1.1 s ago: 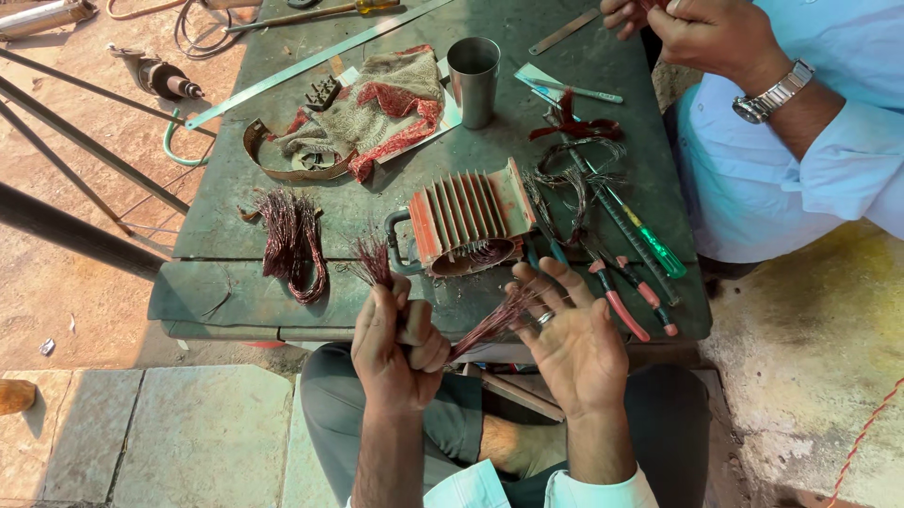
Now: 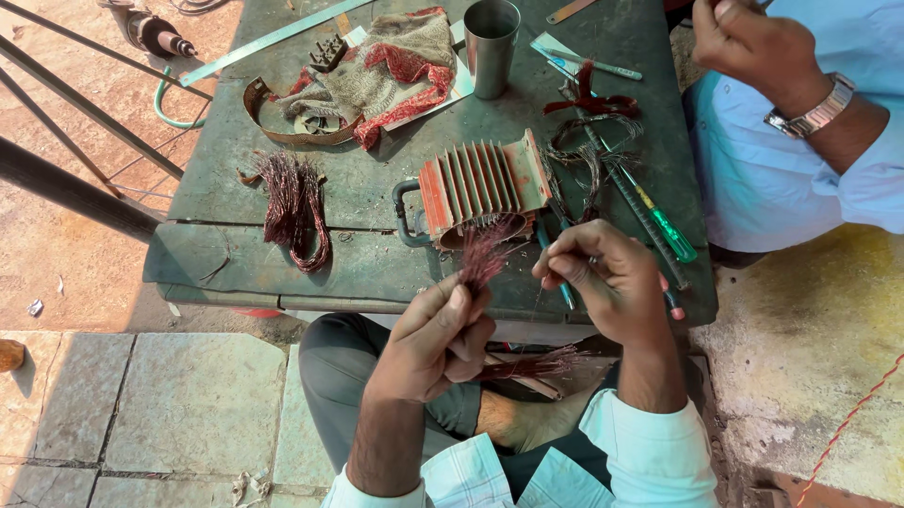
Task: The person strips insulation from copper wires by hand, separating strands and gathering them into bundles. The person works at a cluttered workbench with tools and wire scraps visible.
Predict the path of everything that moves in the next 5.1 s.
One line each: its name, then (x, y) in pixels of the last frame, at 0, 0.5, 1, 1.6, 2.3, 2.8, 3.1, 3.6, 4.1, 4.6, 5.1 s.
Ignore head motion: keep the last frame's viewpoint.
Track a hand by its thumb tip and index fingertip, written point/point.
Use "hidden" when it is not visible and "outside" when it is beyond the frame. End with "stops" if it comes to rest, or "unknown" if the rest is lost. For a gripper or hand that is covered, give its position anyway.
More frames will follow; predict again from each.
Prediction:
small bundle of reddish copper wire strands: (477, 317) (447, 319) (455, 333) (518, 314) (456, 328) (495, 304) (533, 362) (465, 327) (536, 337) (534, 331) (525, 323)
left hand: (454, 282)/(471, 308) (417, 252)/(442, 251) (373, 261)/(403, 277) (498, 317)/(519, 321) (373, 257)/(404, 272) (496, 286)/(494, 289) (502, 363)/(530, 346) (418, 264)/(442, 278) (528, 348)/(522, 345) (524, 336)/(516, 343) (525, 324)/(510, 340)
right hand: (559, 265)/(558, 259) (551, 361)/(550, 362) (511, 322)/(513, 317) (533, 300)/(520, 301) (536, 339)/(535, 332) (542, 328)/(526, 319) (523, 377)/(502, 354) (523, 326)/(523, 320) (526, 351)/(523, 334) (513, 394)/(512, 370) (517, 398)/(518, 376)

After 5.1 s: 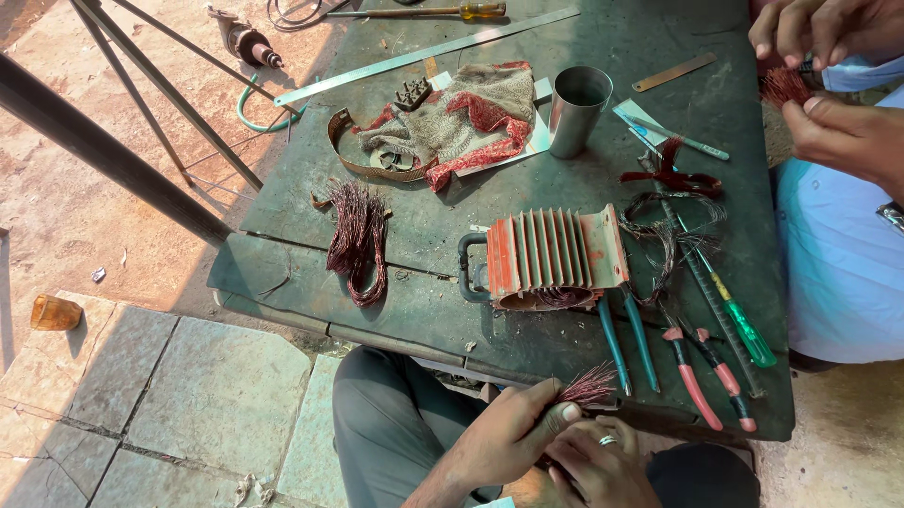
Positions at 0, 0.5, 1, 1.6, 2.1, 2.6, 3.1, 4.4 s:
small bundle of reddish copper wire strands: (572, 397) (566, 391) (600, 489) (540, 450) (568, 423) (573, 422) (590, 439) (384, 311)
left hand: (579, 409)/(557, 418) (573, 404)/(551, 417) (594, 501)/(590, 490) (519, 365)/(525, 396) (577, 412)/(574, 439) (578, 413)/(578, 403) (598, 461)/(621, 426) (393, 338)/(380, 295)
right hand: (548, 471)/(552, 447) (542, 463)/(549, 445) (549, 484)/(538, 464) (581, 465)/(574, 434) (570, 449)/(561, 420) (582, 440)/(582, 383) (598, 473)/(577, 422) (521, 463)/(517, 443)

